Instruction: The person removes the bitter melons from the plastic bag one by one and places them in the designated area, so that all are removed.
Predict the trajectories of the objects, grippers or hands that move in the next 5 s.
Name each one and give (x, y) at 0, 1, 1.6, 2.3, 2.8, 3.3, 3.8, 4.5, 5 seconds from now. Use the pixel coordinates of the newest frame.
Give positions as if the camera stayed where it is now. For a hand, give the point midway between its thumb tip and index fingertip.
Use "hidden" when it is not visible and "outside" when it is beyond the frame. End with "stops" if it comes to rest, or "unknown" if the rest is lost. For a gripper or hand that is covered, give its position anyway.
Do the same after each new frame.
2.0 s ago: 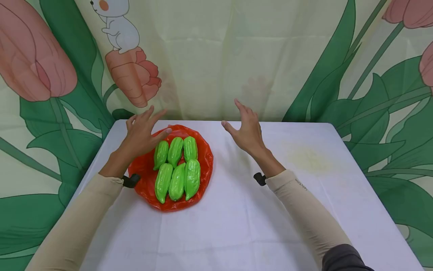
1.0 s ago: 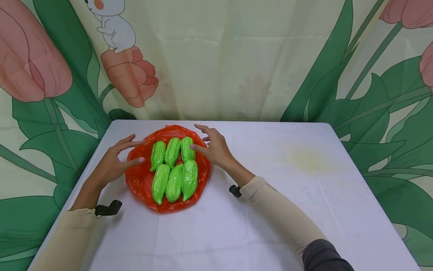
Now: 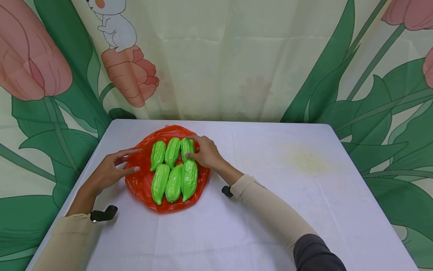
green bitter melon: (187, 149) (189, 145) (198, 138) (213, 141) (218, 147) stops
right hand: (187, 146) (189, 141) (199, 133) (215, 136) (219, 142) (221, 142) (223, 139) (201, 134) (183, 138)

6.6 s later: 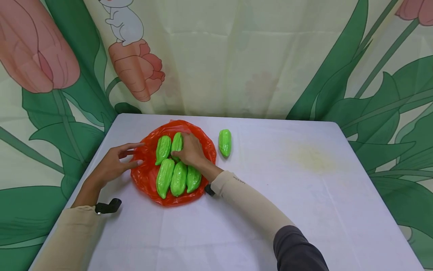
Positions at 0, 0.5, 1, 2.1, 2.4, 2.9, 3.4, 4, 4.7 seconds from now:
green bitter melon: (177, 145) (176, 144) (177, 138) (209, 130) (215, 130) (229, 129) (238, 132) (240, 140) (239, 143)
right hand: (177, 143) (177, 141) (179, 135) (211, 128) (219, 127) (232, 126) (241, 129) (243, 136) (242, 139)

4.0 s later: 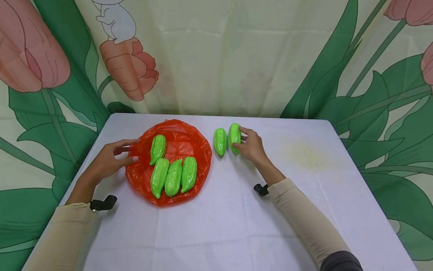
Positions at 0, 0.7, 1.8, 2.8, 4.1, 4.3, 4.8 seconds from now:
right hand: (238, 135) (237, 138) (234, 133) (194, 135) (165, 140) (162, 140) (156, 141)

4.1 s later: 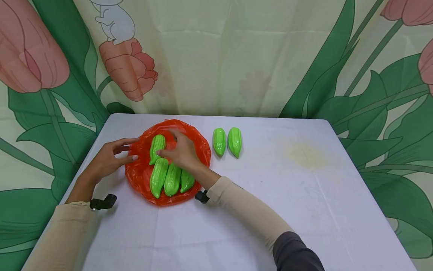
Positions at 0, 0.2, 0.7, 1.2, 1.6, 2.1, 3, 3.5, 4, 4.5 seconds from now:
green bitter melon: (157, 148) (157, 148) (157, 148) (156, 147) (156, 146) (157, 147) (156, 144) (159, 139) (169, 135) (180, 132)
right hand: (164, 140) (161, 140) (155, 141) (153, 141) (156, 143) (157, 144) (157, 140) (161, 136) (171, 131) (184, 129)

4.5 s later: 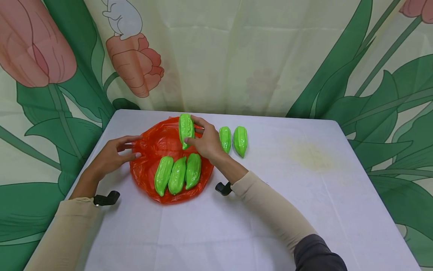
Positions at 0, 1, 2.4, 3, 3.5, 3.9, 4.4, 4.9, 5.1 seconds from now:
green bitter melon: (186, 130) (216, 124) (252, 131) (255, 137) (254, 141) stops
right hand: (189, 128) (219, 122) (258, 128) (260, 135) (259, 138) (258, 139) (260, 137) (257, 134) (252, 133)

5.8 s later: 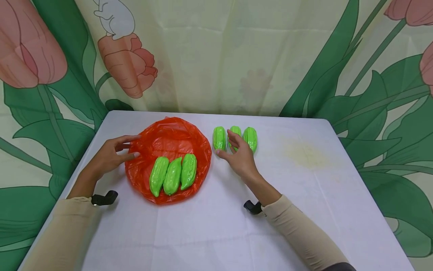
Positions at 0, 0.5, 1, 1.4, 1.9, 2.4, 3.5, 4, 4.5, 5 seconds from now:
green bitter melon: (189, 171) (189, 171) (189, 171) (189, 171) (189, 171) (188, 171) (192, 166) (199, 159) (209, 152) (227, 143)
right hand: (223, 140) (209, 150) (198, 158) (196, 159) (188, 165) (187, 167) (193, 162) (201, 154) (212, 147) (230, 139)

